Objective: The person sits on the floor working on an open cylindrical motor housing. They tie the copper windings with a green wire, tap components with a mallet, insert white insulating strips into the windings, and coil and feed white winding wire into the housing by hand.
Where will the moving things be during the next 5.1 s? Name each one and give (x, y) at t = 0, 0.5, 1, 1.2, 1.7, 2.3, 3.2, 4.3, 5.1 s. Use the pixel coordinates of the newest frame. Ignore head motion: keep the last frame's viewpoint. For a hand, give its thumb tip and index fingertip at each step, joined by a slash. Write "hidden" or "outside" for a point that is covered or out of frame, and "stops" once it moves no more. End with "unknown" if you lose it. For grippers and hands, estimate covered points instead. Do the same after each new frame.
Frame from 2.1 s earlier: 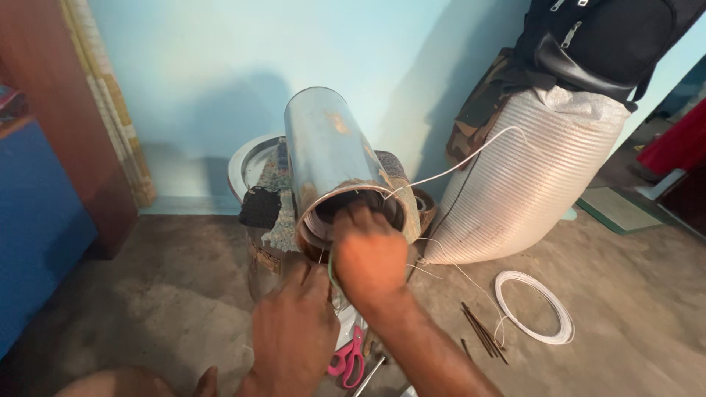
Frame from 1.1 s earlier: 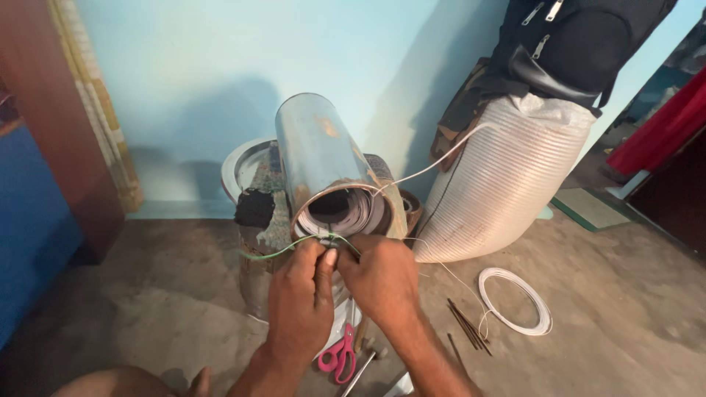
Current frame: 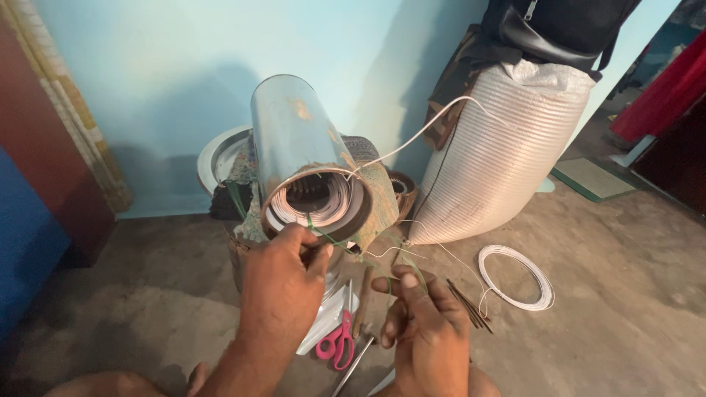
green tying wire: (372, 265) (361, 290) (341, 275) (336, 288) (304, 260) (306, 263) (290, 230) (175, 359) (222, 349)
pink-handled scissors: (342, 333) (342, 333) (342, 333) (342, 333) (342, 333) (337, 333) (305, 322) (362, 323) (350, 330)
white lead wire: hidden (293, 245) (293, 245) (293, 245) (293, 245) (293, 245) (297, 269) (273, 278) (262, 293)
left hand: (330, 245)/(314, 240) (315, 268)/(299, 254) (327, 268)/(316, 251) (321, 265)/(330, 252) (302, 275)/(314, 274) (308, 280)/(308, 276) (285, 241)/(274, 241) (277, 333)/(271, 327) (255, 323)/(254, 307)
right hand: (407, 279)/(395, 274) (393, 312)/(382, 305) (384, 314)/(378, 307) (357, 339)/(354, 327) (329, 386)/(320, 376) (326, 347)/(333, 349) (346, 346)/(295, 340) (376, 335)/(346, 344) (354, 343)/(360, 338)

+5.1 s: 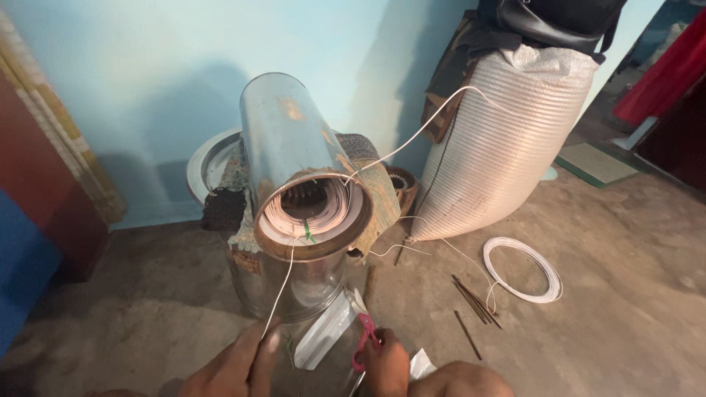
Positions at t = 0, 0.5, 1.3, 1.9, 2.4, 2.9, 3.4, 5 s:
green tying wire: (240, 362) (268, 353) stops
white lead wire: (426, 125) (426, 125) (426, 125) (472, 253) (472, 240) (454, 280) (433, 255) (436, 147)
white lead wire: (276, 303) (224, 317) (261, 335) stops
left hand: (269, 334)/(267, 317) (257, 359)/(249, 339) (342, 205)/(353, 135) (330, 217)/(340, 199) (332, 215)/(334, 198) (308, 248)/(307, 230) (314, 252)/(351, 215) outside
right hand: (370, 342)/(376, 336) (356, 346)/(354, 343) (342, 358)/(341, 355) (331, 364)/(332, 360) (331, 366)/(333, 361) (328, 371)/(330, 366) (322, 374)/(324, 368) (339, 231)/(353, 186)

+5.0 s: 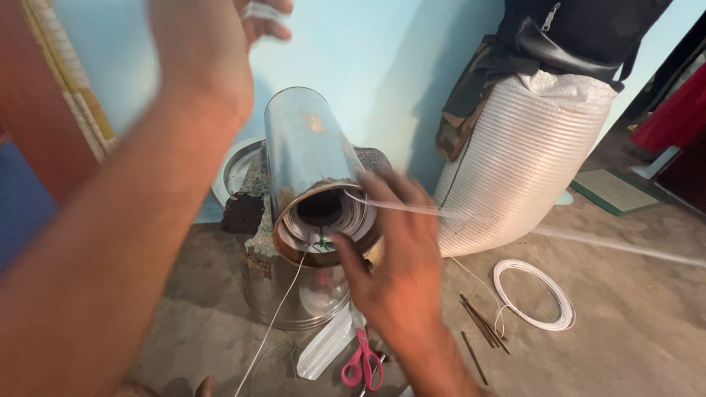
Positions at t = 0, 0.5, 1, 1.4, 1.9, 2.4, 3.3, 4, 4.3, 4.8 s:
white lead wire: (469, 217) (469, 217) (469, 217) (469, 217) (469, 217) (469, 217) (444, 206) (448, 202) stops
white lead wire: (271, 322) (271, 322) (271, 322) (271, 322) (271, 322) (271, 322) (222, 213) (212, 234) (290, 237) (250, 268)
left hand: outside/(259, 3) (268, 163)/(263, 160) (214, 139)/(213, 155) (218, 176)/(199, 136) (311, 199)/(320, 149) (321, 202)/(341, 149) (214, 207)/(223, 198) (197, 241)/(200, 215) (280, 315)/(297, 221) (349, 359)/(363, 323)
right hand: (347, 242)/(364, 198) (334, 184)/(322, 160) (336, 181)/(345, 149) (334, 186)/(352, 153) (345, 190)/(370, 171) (355, 188)/(372, 174) (447, 212)/(410, 220) (306, 374)/(309, 364) (328, 335)/(325, 327) (391, 342)/(395, 322)

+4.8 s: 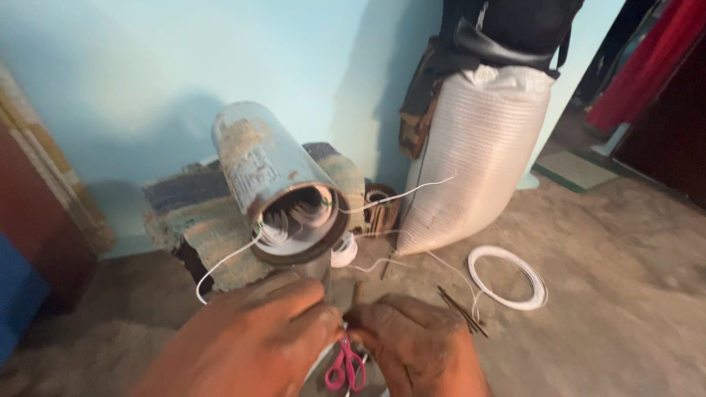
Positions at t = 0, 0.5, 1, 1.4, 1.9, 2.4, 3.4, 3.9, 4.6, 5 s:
white lead wire: (207, 281) (348, 292) (322, 311) (332, 257) (327, 264) (291, 265) (288, 249) (283, 249) (282, 253) (262, 248)
left hand: (314, 354)/(325, 319) (314, 327)/(321, 291) (300, 315)/(307, 286) (289, 305)/(306, 274) (291, 273)/(304, 247) (267, 254)/(265, 234) (274, 261)/(274, 240) (268, 259)/(270, 240) (268, 266)/(267, 250) (255, 265)/(253, 251)
right hand: (350, 333)/(354, 314) (380, 329)/(354, 310) (329, 340)/(317, 327) (331, 281)/(333, 253) (318, 284)/(307, 270) (299, 273)/(288, 269) (291, 265)/(284, 246) (285, 264)/(280, 248) (279, 267)/(286, 242) (276, 263)/(259, 234)

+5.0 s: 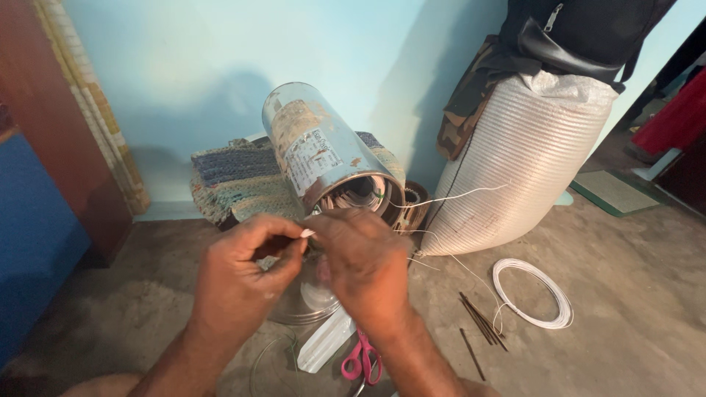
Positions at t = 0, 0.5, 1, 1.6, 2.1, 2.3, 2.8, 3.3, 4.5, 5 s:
white lead wire: (451, 197) (411, 207) (410, 251) (511, 357) (464, 334) (496, 326) (444, 305) (441, 251) (410, 215) (412, 220)
left hand: (299, 248)/(299, 234) (296, 242)/(294, 229) (464, 377)/(489, 334) (494, 364)/(494, 343) (454, 334)/(465, 311) (458, 328)/(473, 311) (431, 279)/(438, 257) (402, 274)/(419, 249) (394, 218)/(407, 198) (405, 222)/(413, 205)
right hand: (322, 250)/(311, 218) (393, 215)/(399, 185) (487, 353)/(479, 336) (558, 394)/(540, 365) (478, 360)/(463, 340) (504, 345)/(479, 320) (455, 321)/(434, 317) (434, 271)/(439, 254) (410, 227)/(398, 228) (412, 225)/(403, 220)

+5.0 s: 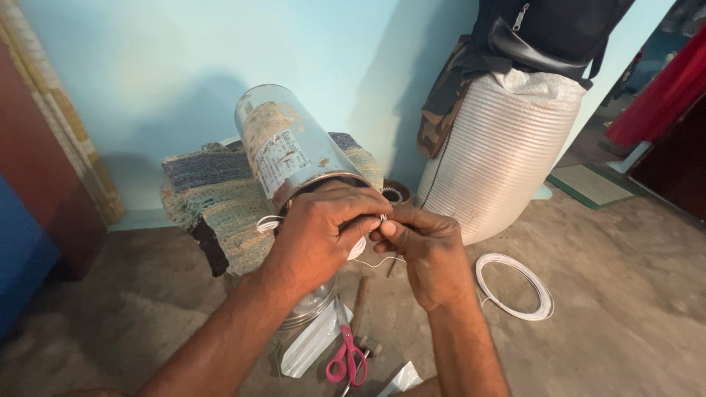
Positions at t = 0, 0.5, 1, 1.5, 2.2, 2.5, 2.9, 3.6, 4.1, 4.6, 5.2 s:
white insulating strip: (313, 339) (313, 339) (313, 339) (313, 339) (313, 339) (313, 339) (313, 339) (317, 327) (326, 305) (327, 291) (298, 315)
white lead wire: (383, 218) (389, 208) (389, 207) (390, 205) (385, 201) (384, 206) (373, 201) stops
white lead wire: (268, 224) (268, 224) (268, 224) (268, 224) (271, 216) (258, 225) (249, 224) stops
left hand: (378, 221)/(385, 203) (377, 213)/(381, 198) (381, 218)/(384, 197) (382, 220)/(386, 202) (275, 214)/(267, 207) (273, 228)/(257, 211) (293, 230)/(253, 175) (277, 235)/(249, 182) (282, 242)/(244, 192) (294, 331)/(311, 327) (287, 343)/(284, 347)
right hand: (386, 224)/(378, 218) (392, 216)/(395, 196) (391, 208)/(386, 201) (392, 211)/(389, 200) (385, 200)/(385, 195) (389, 223)/(387, 209) (363, 316)/(361, 317) (306, 378)/(302, 363) (319, 335)/(322, 325) (328, 337)/(323, 336) (303, 378)/(299, 346)

